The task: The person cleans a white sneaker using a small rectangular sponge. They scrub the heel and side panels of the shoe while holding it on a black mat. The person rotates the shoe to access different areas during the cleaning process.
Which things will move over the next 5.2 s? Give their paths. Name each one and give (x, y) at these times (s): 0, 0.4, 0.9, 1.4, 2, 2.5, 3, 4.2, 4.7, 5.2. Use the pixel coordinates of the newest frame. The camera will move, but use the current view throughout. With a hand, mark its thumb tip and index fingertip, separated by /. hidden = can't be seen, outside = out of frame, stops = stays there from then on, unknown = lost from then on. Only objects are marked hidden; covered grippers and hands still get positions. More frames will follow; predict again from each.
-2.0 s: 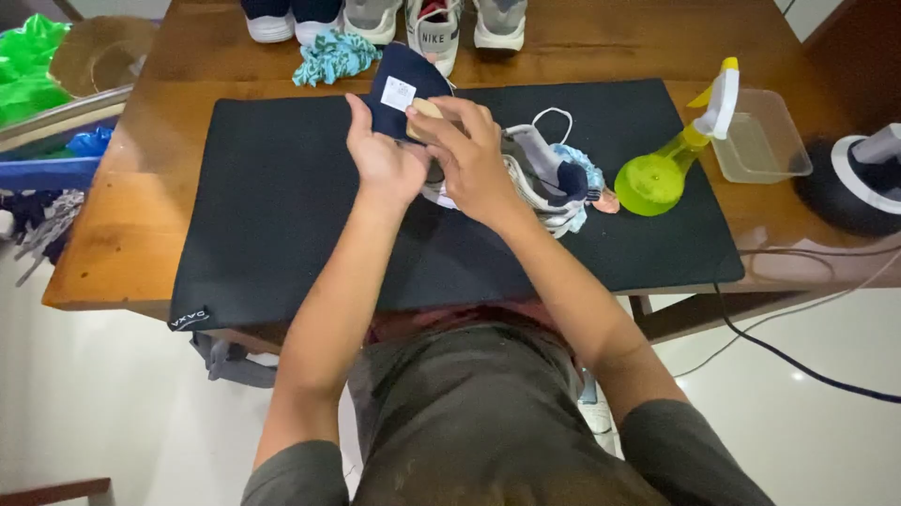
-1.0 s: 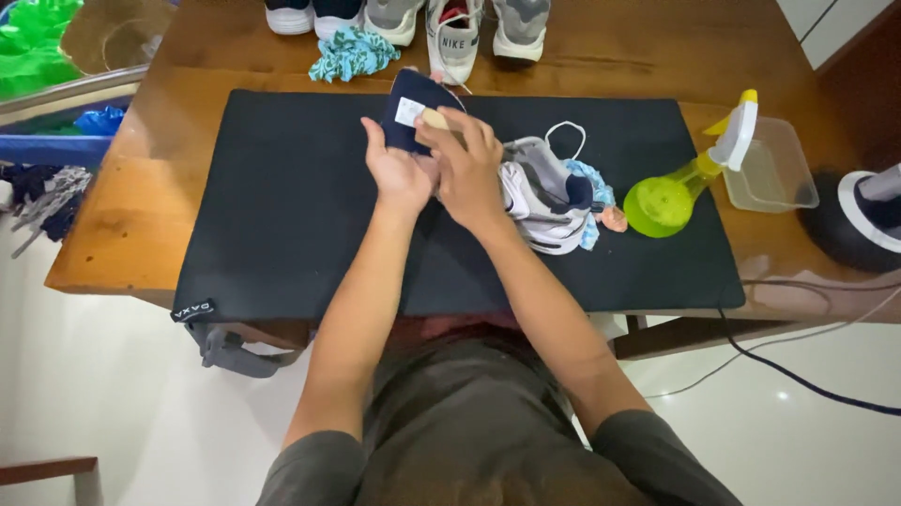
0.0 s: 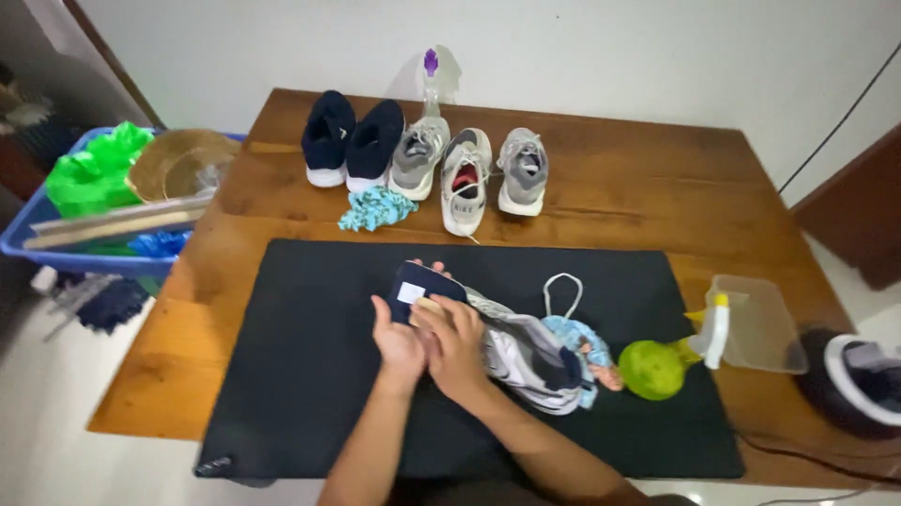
white sneaker with navy tongue: (507, 349) (512, 338) (513, 334) (493, 339) (503, 318) (505, 320) (474, 346) (485, 348) stops
small rectangular tan scrubbing sponge: (428, 309) (429, 315) (425, 297) (436, 268) (507, 242) (520, 242) (513, 244) (508, 254) (488, 280) (504, 270)
left hand: (370, 294)/(418, 264) (376, 301)/(417, 268) (382, 287)/(429, 270) (394, 256)/(435, 256) (411, 211)/(463, 213) (441, 220)/(476, 217) (463, 229)/(475, 240) (468, 242)/(473, 255) (470, 238)/(479, 251) (472, 239)/(481, 255)
right hand: (428, 329)/(413, 309) (427, 330)/(417, 314) (431, 318)/(416, 300) (444, 285)/(432, 259) (505, 267)/(493, 230) (518, 234)/(527, 219) (507, 257)/(514, 227) (499, 255)/(525, 249) (489, 264)/(497, 268) (513, 249)/(522, 261)

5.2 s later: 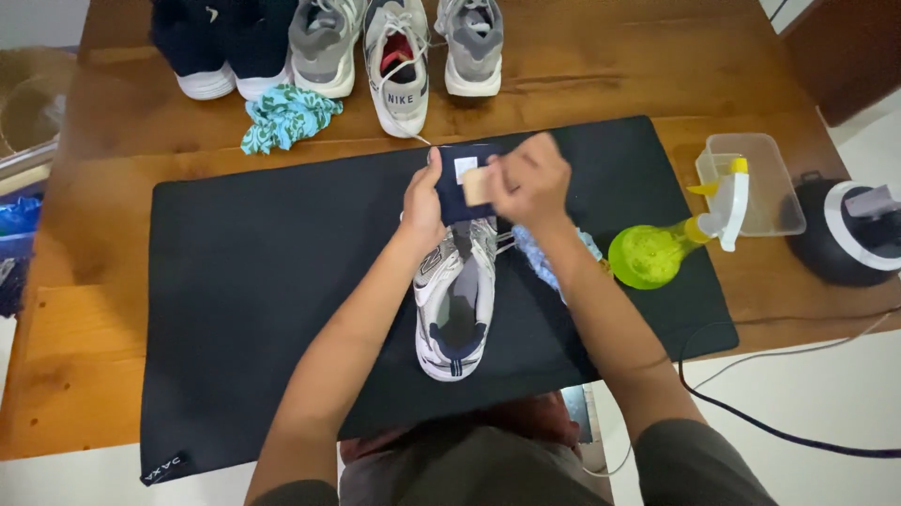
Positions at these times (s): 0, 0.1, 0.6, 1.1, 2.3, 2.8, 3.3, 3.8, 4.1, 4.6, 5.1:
small rectangular tan scrubbing sponge: (481, 184) (499, 172) (479, 192) (459, 206) (466, 207) (462, 210) (468, 198) (486, 187) (471, 198) stops
left hand: (442, 142)/(453, 164) (447, 144)/(456, 166) (445, 148)/(452, 166) (440, 148)/(449, 168) (433, 152)/(443, 170) (445, 161)/(453, 181) (438, 160)/(446, 180) (450, 157)/(457, 177) (441, 157)/(450, 177) (444, 150)/(453, 171) (442, 150)/(451, 171)
right hand: (494, 156)/(504, 173) (515, 145)/(521, 161) (492, 161)/(504, 180) (467, 178)/(481, 193) (474, 178)/(491, 193) (468, 181)/(482, 193) (482, 168)/(497, 187) (497, 157)/(509, 178) (484, 173)/(492, 182) stops

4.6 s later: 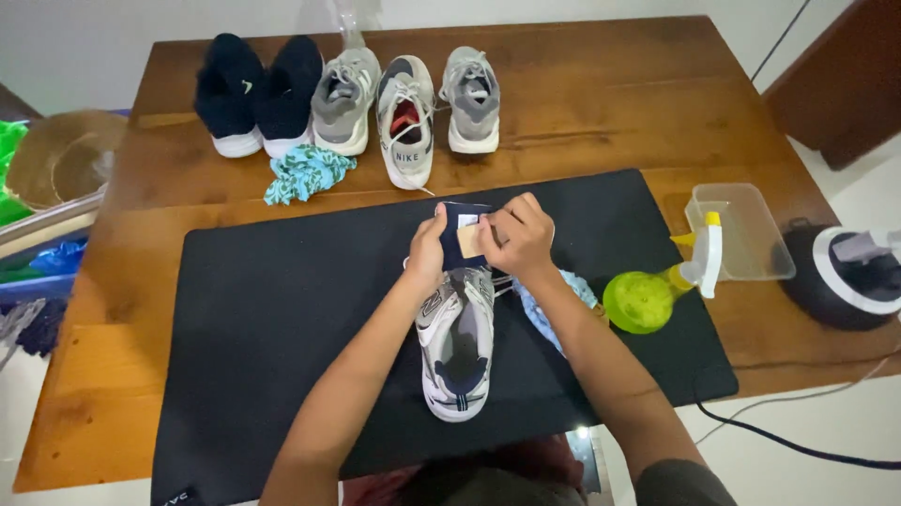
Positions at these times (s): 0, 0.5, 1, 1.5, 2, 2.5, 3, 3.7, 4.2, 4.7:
small rectangular tan scrubbing sponge: (473, 239) (471, 241) (472, 240) (473, 242) (475, 242) (477, 241) (484, 234) (474, 239) (497, 219) (497, 219)
right hand: (484, 215)/(489, 226) (480, 215)/(490, 229) (482, 217)/(488, 228) (483, 218)/(487, 230) (483, 219)/(490, 230) (488, 218)/(492, 227) (497, 208)/(499, 219) (489, 215)/(493, 229) (514, 194)/(512, 214) (516, 194)/(514, 213)

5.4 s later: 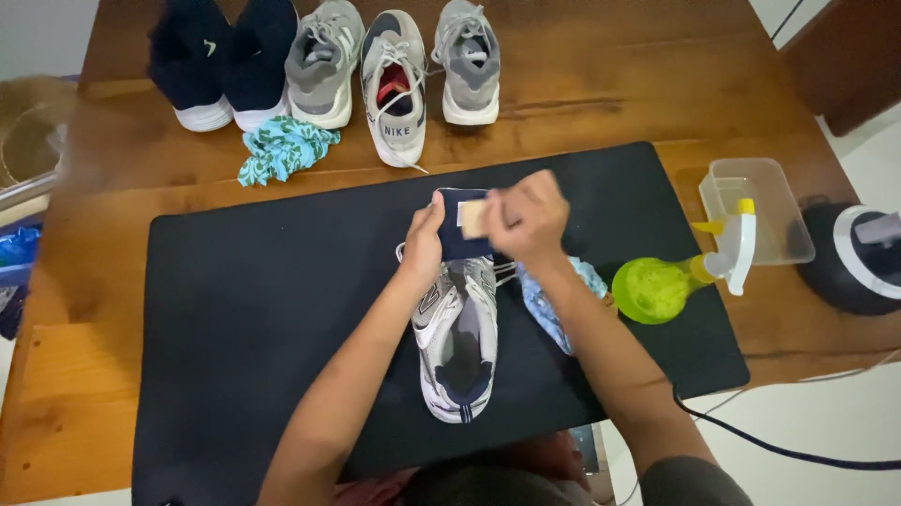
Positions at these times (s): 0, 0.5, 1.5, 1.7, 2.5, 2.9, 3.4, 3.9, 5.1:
small rectangular tan scrubbing sponge: (479, 218) (495, 206) (473, 225) (483, 218) (468, 237) (468, 240) (470, 238) (485, 227) (469, 241)
right hand: (498, 189)/(503, 206) (515, 180)/(518, 200) (486, 199)/(495, 211) (496, 193)/(502, 203) (454, 241)/(479, 219) (460, 235)/(478, 222) (477, 216)/(485, 219) (494, 205)/(498, 208) (473, 220)/(480, 222)

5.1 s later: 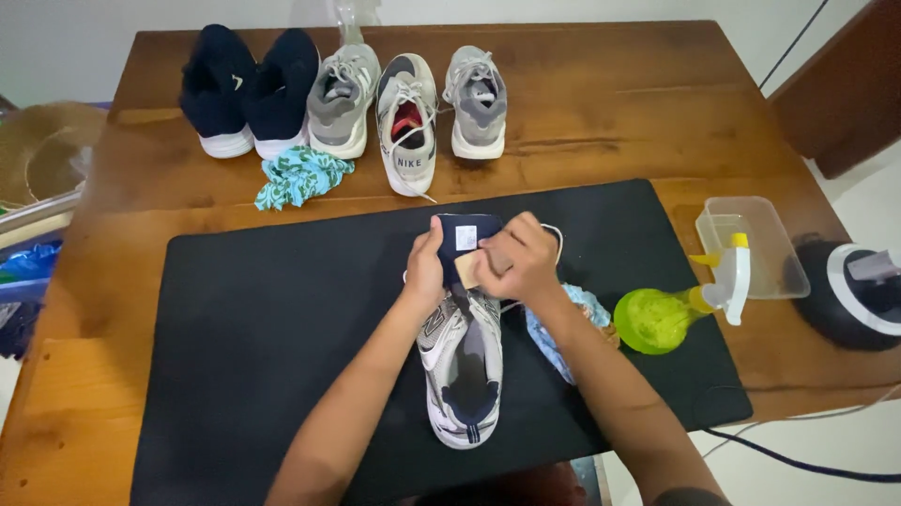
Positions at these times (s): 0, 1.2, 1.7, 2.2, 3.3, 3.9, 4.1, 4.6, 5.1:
small rectangular tan scrubbing sponge: (473, 267) (484, 257) (474, 267) (471, 270) (491, 252) (480, 261) (479, 262) (488, 252) (483, 255)
right hand: (477, 248)/(485, 249) (498, 235)/(497, 239) (485, 246)/(484, 248) (481, 248)/(482, 251) (508, 232)/(502, 235) (492, 240)/(491, 242) (493, 240)/(490, 244) (504, 231)/(501, 235) (498, 234)/(496, 237)

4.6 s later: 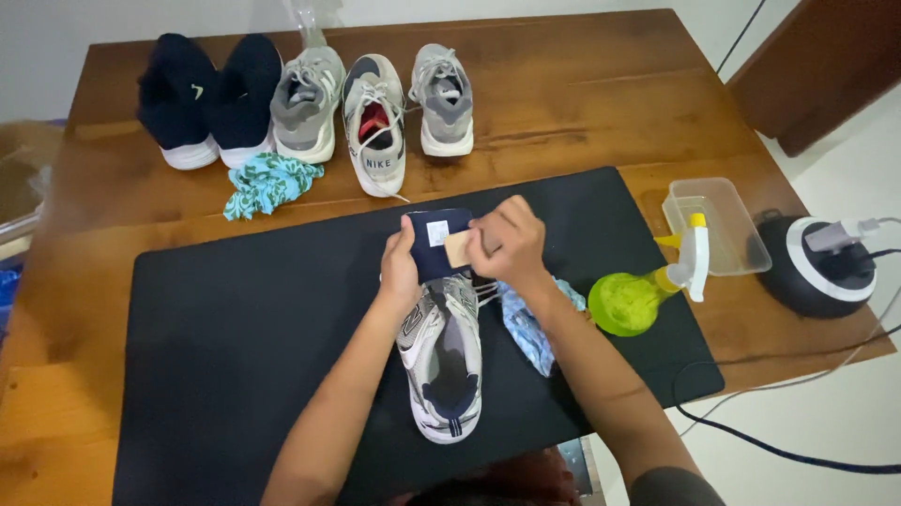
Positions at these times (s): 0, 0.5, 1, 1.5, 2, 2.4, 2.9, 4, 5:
small rectangular tan scrubbing sponge: (462, 247) (457, 250) (456, 253) (450, 259) (439, 270) (442, 266) (434, 277) (458, 250) (461, 248)
right hand: (476, 226)/(473, 229) (470, 228)/(469, 232) (469, 230)/(468, 234) (461, 238)/(462, 243) (448, 248)/(450, 252) (453, 243)/(456, 247) (442, 254)/(447, 258) (469, 228)/(471, 233) (474, 225)/(473, 231)

